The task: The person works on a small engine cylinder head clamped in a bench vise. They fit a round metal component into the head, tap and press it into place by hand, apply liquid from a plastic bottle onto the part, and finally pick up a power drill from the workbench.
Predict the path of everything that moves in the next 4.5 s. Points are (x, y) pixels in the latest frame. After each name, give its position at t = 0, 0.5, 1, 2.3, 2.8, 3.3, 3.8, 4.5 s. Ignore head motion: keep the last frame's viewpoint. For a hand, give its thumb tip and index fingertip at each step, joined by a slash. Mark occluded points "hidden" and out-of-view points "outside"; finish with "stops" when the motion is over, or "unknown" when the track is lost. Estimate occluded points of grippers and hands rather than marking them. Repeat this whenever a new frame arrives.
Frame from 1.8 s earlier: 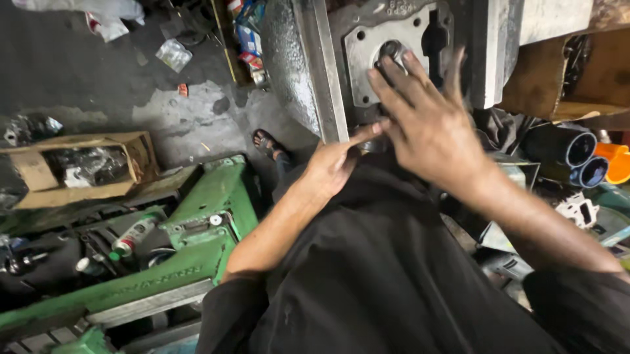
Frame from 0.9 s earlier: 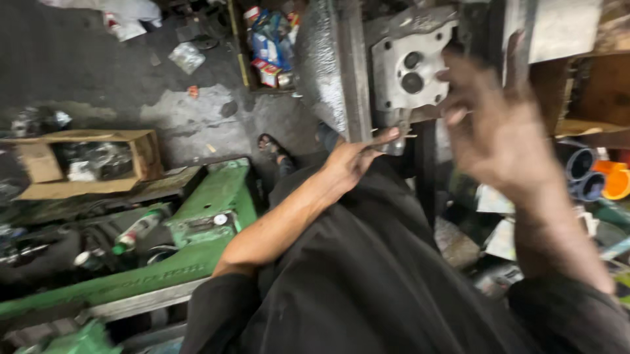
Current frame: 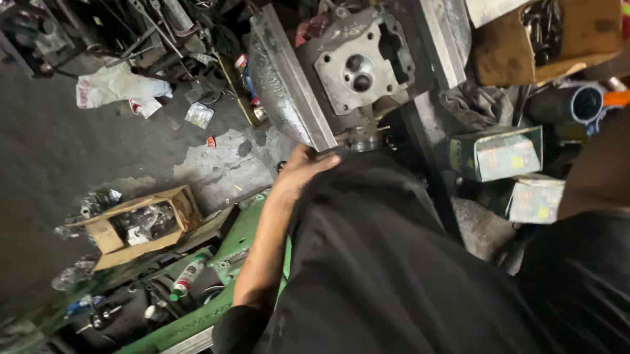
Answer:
grey finned cylinder head: (360, 67) (360, 67) (360, 67) (360, 68) (405, 187) (399, 275) (397, 253) (386, 232)
vise handle rod: hidden (261, 121) hidden hidden (305, 158) stops
left hand: (334, 159)/(332, 136) (281, 137)/(279, 135) (283, 114)/(273, 97) (266, 91)/(278, 81) (285, 190)/(287, 181) (386, 316)/(391, 211) (389, 276)/(357, 177) (340, 231)/(319, 158)
right hand: (404, 72)/(400, 41) (448, 37)/(450, 16) (544, 58)/(541, 52) (355, 130)/(366, 88) (432, 234)/(410, 196) (400, 256)/(358, 238) (395, 238)/(352, 229) (420, 225)/(381, 221)

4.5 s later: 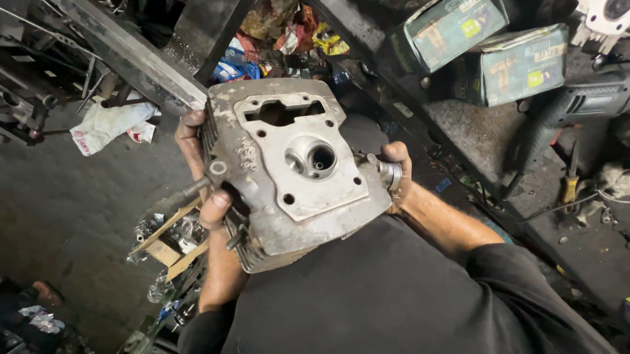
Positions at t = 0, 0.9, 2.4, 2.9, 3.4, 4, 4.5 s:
grey finned cylinder head: (295, 172) (329, 156) (277, 42) (268, 27) outside outside outside
vise handle rod: (201, 124) (201, 124) (201, 124) hidden hidden (231, 123) hidden
sliding steel vise jaw: (123, 57) (123, 57) (123, 57) (123, 57) (123, 57) (123, 57) (138, 50)
left hand: (229, 190)/(203, 117) (261, 146)/(271, 118) (302, 114)/(277, 82) (292, 110)/(291, 107) (263, 82)/(261, 70) (257, 127)/(275, 127) (91, 6)/outside
right hand: (389, 147)/(342, 158) (426, 75)/(376, 42) (352, 1)/(324, 11) outside/(322, 2) (291, 15)/(269, 2) (269, 25)/(272, 11) (260, 13)/outside

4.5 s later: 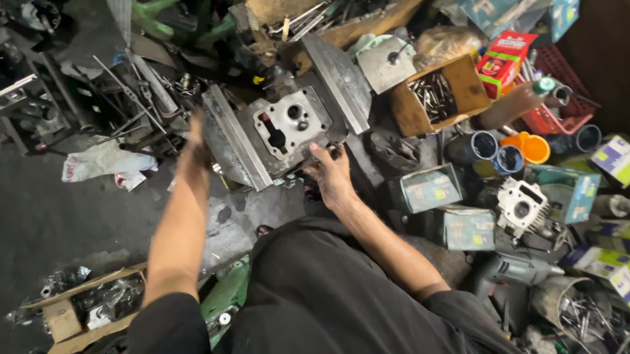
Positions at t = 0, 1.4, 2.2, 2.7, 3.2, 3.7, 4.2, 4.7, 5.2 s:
metal engine valve: hidden hidden hidden hidden hidden hidden (335, 231) (300, 219) (326, 211)
sliding steel vise jaw: (232, 140) (218, 139) (235, 141) stops
left hand: (192, 97)/(216, 101) (237, 167)/(252, 167) (320, 192)/(330, 188) (330, 179)/(363, 178) (324, 230)/(336, 224) (317, 226)/(330, 223) (337, 217)/(336, 232) (299, 226)/(305, 229) (305, 201)/(311, 185)
right hand: (314, 146)/(321, 138) (309, 152)/(319, 134) (394, 162)/(402, 159) (345, 207)/(358, 189) (421, 162)/(435, 154) (539, 254)/(551, 249) (453, 190)/(456, 168) (499, 183)/(498, 174) (518, 189)/(508, 148)

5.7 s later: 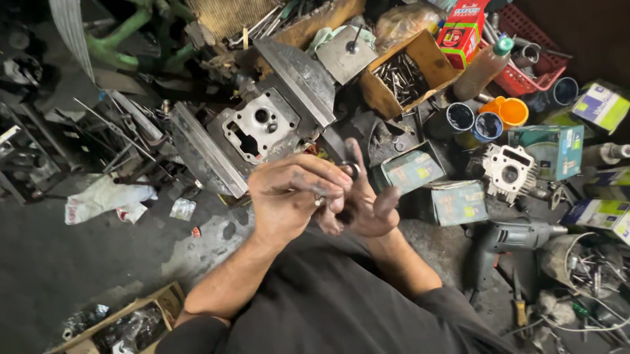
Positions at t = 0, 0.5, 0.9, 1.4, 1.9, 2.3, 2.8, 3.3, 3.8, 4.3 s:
metal engine valve: (337, 181) (320, 178) (317, 173) (344, 189) (329, 184) (350, 192) (322, 184) (296, 189) (268, 124) hidden
left hand: (335, 186)/(335, 187) (322, 180)/(316, 185) (321, 176)/(302, 185) (349, 198)/(316, 192) (335, 187)/(308, 186) (348, 192)/(322, 195) (327, 195)/(301, 195) (302, 224)/(296, 234) (274, 230)/(275, 232) (282, 221)/(281, 219)
right hand: (406, 192)/(352, 149) (364, 219)/(349, 148) (334, 207)/(348, 153) (350, 228)/(371, 149) (339, 207)/(359, 167) (342, 224)/(376, 153) (325, 230)/(341, 162) (301, 171)/(323, 164) (266, 112)/(268, 101) (270, 123)/(260, 109)

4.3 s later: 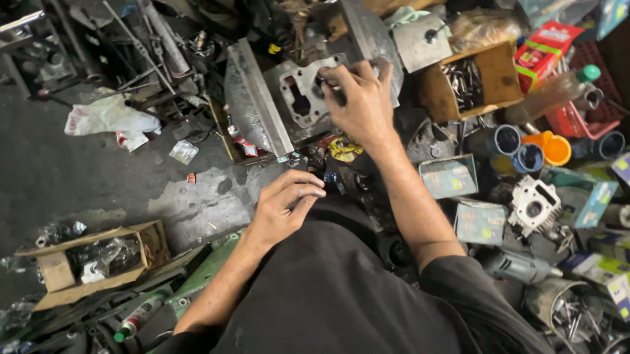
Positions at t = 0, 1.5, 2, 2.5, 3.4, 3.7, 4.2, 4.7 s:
left hand: (315, 194)/(317, 192) (308, 190)/(306, 190) (323, 159)/(317, 109) (333, 140)/(339, 85) (327, 139)/(331, 90) (327, 139)/(333, 86) (324, 141)/(325, 100) (335, 206)/(340, 191)
right hand: (329, 91)/(325, 73) (489, 125)/(508, 130) (372, 181)/(358, 170) (331, 140)/(329, 133) (328, 148)/(323, 143) (330, 145)/(327, 145) (324, 141)/(320, 142) (371, 178)/(364, 151)

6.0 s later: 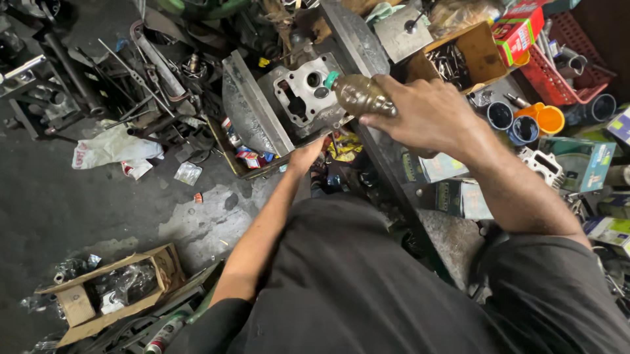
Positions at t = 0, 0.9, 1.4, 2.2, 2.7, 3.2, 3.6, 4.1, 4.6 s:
plastic bottle of brown liquid with green cap: (369, 96) (370, 90) (356, 111) (356, 111) (428, 100) (490, 91) (534, 84) stops
left hand: (326, 129)/(327, 127) (332, 127)/(331, 124) (332, 128)/(331, 126) (333, 132)/(330, 122) (322, 139)/(325, 136) (314, 140)/(309, 136) (320, 148)/(317, 141) (322, 145)/(319, 140) (323, 142)/(322, 141)
right hand: (360, 120)/(378, 88) (365, 116)/(392, 79) (351, 133)/(374, 102) (350, 128)/(374, 85) unknown

